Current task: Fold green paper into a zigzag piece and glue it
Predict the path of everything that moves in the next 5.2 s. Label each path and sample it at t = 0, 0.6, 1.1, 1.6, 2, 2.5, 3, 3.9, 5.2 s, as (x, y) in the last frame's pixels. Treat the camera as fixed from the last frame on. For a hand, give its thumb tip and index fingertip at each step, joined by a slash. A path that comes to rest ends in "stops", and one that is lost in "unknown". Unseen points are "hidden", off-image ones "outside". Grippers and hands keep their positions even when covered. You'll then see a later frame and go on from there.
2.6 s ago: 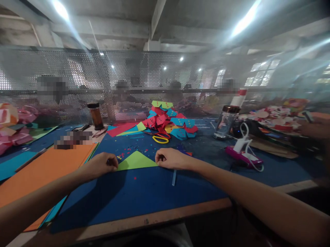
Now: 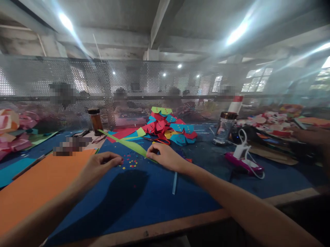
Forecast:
lime green folded paper: (131, 145) (135, 148) (147, 161) (141, 162) (136, 161) (134, 169) (137, 171) (139, 181) (141, 179)
left hand: (122, 158)/(122, 160) (132, 150)/(130, 154) (141, 157)/(138, 162) (136, 157)/(133, 161) (132, 157)/(130, 160) (135, 162)/(134, 164) (137, 168)/(135, 168) (132, 170)/(135, 170) (137, 178)/(137, 182)
right hand: (147, 156)/(147, 157) (148, 150)/(148, 149) (147, 145)/(150, 152) (147, 148)/(151, 159) (149, 162)/(140, 158) (140, 171)/(142, 167) (139, 171)/(141, 158) (142, 168)/(144, 169) (144, 169)/(145, 172)

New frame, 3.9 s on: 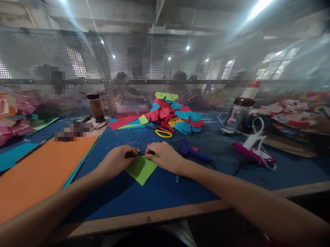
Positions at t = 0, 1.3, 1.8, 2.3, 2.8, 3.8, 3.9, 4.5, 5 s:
left hand: (135, 158)/(137, 158) (140, 166)/(140, 170) (140, 168)/(140, 172) (141, 178)/(144, 175) (135, 170)/(135, 172) (137, 178)/(145, 173) (137, 180)/(145, 176) (138, 180)/(145, 173) (139, 180)/(145, 172)

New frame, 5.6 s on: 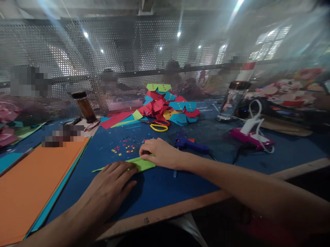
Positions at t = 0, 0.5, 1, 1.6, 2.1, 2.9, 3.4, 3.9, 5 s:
lime green folded paper: (138, 165) (140, 165) (140, 165) (134, 165) (135, 166) (133, 167) (135, 168) (132, 169) (133, 155)
left hand: (135, 180)/(141, 170) (134, 180)/(139, 168) (134, 180)/(140, 170) (133, 169)/(137, 173) (134, 168)/(138, 170) (135, 168)/(136, 170) (128, 171)/(135, 169) (119, 178)/(135, 170) (130, 153)/(126, 157)
right hand: (143, 156)/(143, 158) (143, 156)/(143, 158) (143, 156)/(141, 156) (145, 170)/(140, 176) (148, 169)/(146, 176) (142, 169)/(142, 166) (146, 171)/(142, 167) (152, 170)/(142, 168) (142, 144)/(140, 139)

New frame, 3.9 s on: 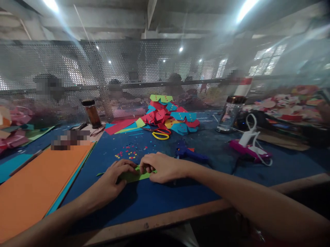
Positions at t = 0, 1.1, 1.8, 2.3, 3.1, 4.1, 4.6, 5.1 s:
lime green folded paper: (135, 175) (136, 161) (139, 151) (136, 148) (128, 144) (115, 130) (119, 131) (122, 134)
scissors with yellow and red handles: (157, 133) (157, 133) (157, 133) (157, 133) hidden (151, 143) (149, 151) (147, 152)
left hand: (121, 182)/(137, 176) (133, 159)/(129, 163) (136, 154)/(134, 158) (132, 152)/(129, 158) (124, 148)/(124, 150) (112, 137)/(111, 140) (114, 137)/(114, 141) (117, 140)/(118, 143)
right hand: (153, 176)/(144, 174) (145, 151)/(143, 146) (140, 151)/(144, 156) (161, 127)/(161, 129) unknown

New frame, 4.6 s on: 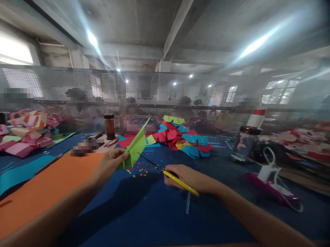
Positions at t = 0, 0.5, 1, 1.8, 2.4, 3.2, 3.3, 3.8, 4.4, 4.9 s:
scissors with yellow and red handles: (164, 172) (163, 173) (163, 173) (163, 174) (163, 174) (163, 174) (163, 174) (163, 175) (162, 174) (174, 170)
right hand: (165, 182)/(170, 182) (164, 183)/(171, 185) (164, 181)/(172, 185) (165, 183)/(172, 185) (164, 181)/(172, 186) (166, 183)/(172, 186) (166, 183)/(173, 187) (166, 182)/(170, 187) (165, 183)/(166, 184) (169, 177)/(175, 174)

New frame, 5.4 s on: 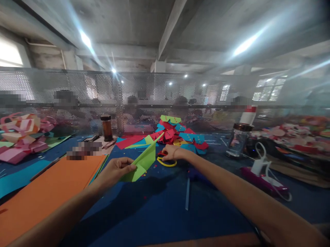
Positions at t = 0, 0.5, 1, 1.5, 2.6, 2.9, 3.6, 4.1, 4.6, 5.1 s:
lime green folded paper: (143, 162) (145, 178) (144, 186) (145, 190) (139, 194) (140, 193) (141, 193) (142, 192) (144, 188) (145, 187)
left hand: (138, 166)/(137, 168) (143, 179)/(140, 180) (144, 184)/(141, 188) (141, 184)/(142, 187) (139, 186)/(139, 186) (132, 187)/(140, 189) (133, 186)/(141, 191) (143, 199)/(143, 195) (139, 187)/(140, 191) (140, 191)/(143, 195)
right hand: (163, 159)/(164, 156) (162, 151)/(160, 154) (155, 173)/(156, 172) (155, 175)/(157, 179) (151, 198)/(151, 195) (151, 196)/(152, 196) (150, 199)/(149, 193) (150, 198)/(150, 192) (149, 200)/(151, 192) (151, 191)/(153, 192)

